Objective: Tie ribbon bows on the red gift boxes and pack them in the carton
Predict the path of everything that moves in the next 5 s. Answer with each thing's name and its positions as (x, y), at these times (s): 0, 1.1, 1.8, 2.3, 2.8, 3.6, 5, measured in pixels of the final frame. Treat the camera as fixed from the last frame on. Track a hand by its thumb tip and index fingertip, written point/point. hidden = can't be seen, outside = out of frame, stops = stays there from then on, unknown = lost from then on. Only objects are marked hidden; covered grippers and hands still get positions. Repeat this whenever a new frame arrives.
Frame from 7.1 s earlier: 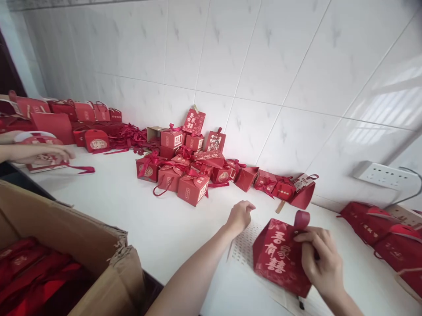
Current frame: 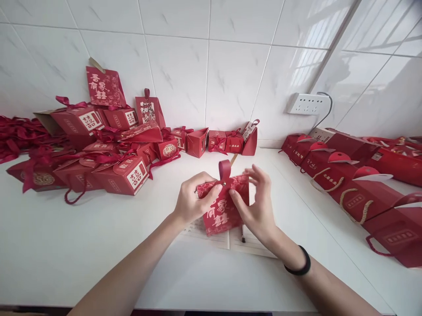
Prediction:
red floral gift box with strap loop: (223, 205) (224, 226) stops
left hand: (218, 183)/(216, 189) (224, 192)/(233, 194) (220, 204)/(243, 184) (219, 205)/(243, 184) (220, 205)/(242, 184) (223, 203)/(243, 185) (222, 208)/(245, 182)
right hand: (233, 192)/(244, 170) (229, 209)/(235, 194) (230, 204)/(238, 209) (233, 203)/(237, 207) (233, 203)/(236, 209) (234, 205)/(231, 206) (235, 206)/(232, 210)

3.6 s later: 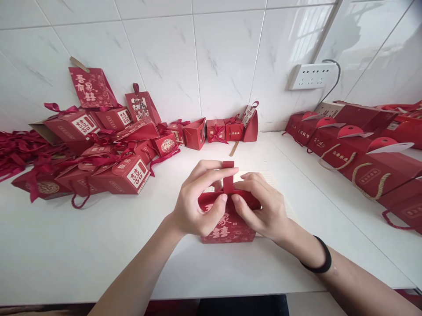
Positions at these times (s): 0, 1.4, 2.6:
red floral gift box with strap loop: (228, 217) (228, 219) (219, 202)
left hand: (222, 193)/(242, 172) (223, 199)/(244, 168) (207, 192)/(202, 192)
right hand: (235, 194)/(233, 195) (236, 195)/(233, 200) (256, 160)/(245, 165)

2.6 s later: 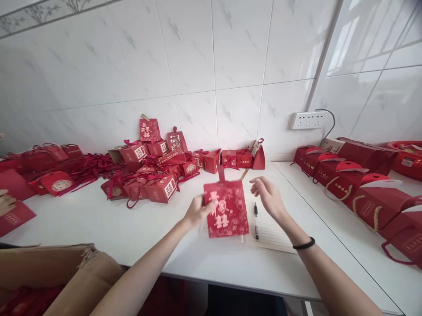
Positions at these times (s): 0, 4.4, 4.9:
red floral gift box with strap loop: (226, 209) outside (190, 181)
clear pen with black grip: (256, 221) hidden (236, 216)
left hand: (218, 201)/(215, 202) outside (195, 181)/(188, 180)

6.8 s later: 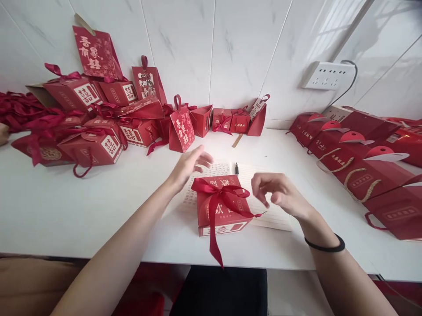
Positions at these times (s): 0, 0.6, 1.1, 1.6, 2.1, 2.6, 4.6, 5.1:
clear pen with black grip: (237, 169) (237, 169) (237, 169) (237, 169) hidden hidden hidden (251, 173)
left hand: (205, 144)/(210, 161) (207, 185)/(198, 185) (202, 186)/(194, 202) (200, 190)/(188, 210) (197, 191)/(192, 210) unknown
right hand: (267, 204)/(260, 200) (238, 178)/(255, 201) (237, 178)/(248, 201) (236, 184)/(250, 204) (251, 204)/(236, 171) (225, 241)/(270, 176) unknown

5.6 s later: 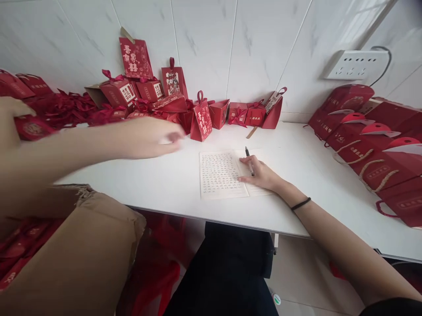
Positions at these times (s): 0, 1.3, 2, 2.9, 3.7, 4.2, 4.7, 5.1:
red floral gift box with strap loop: (201, 120) (201, 120) (201, 120) (201, 120) (201, 120) (199, 121) (224, 153) (227, 159)
clear pen with black grip: (249, 162) (249, 180) (254, 180) (254, 180) (258, 173) stops
open lined notebook: (239, 174) (236, 169) (244, 183) stops
right hand: (238, 177)/(243, 164) (230, 178)/(239, 180) (236, 181)/(246, 187) (238, 180)/(249, 185) (261, 154)/(257, 154) (263, 153)/(256, 155) (266, 141)/(260, 140) (247, 133)/(243, 133)

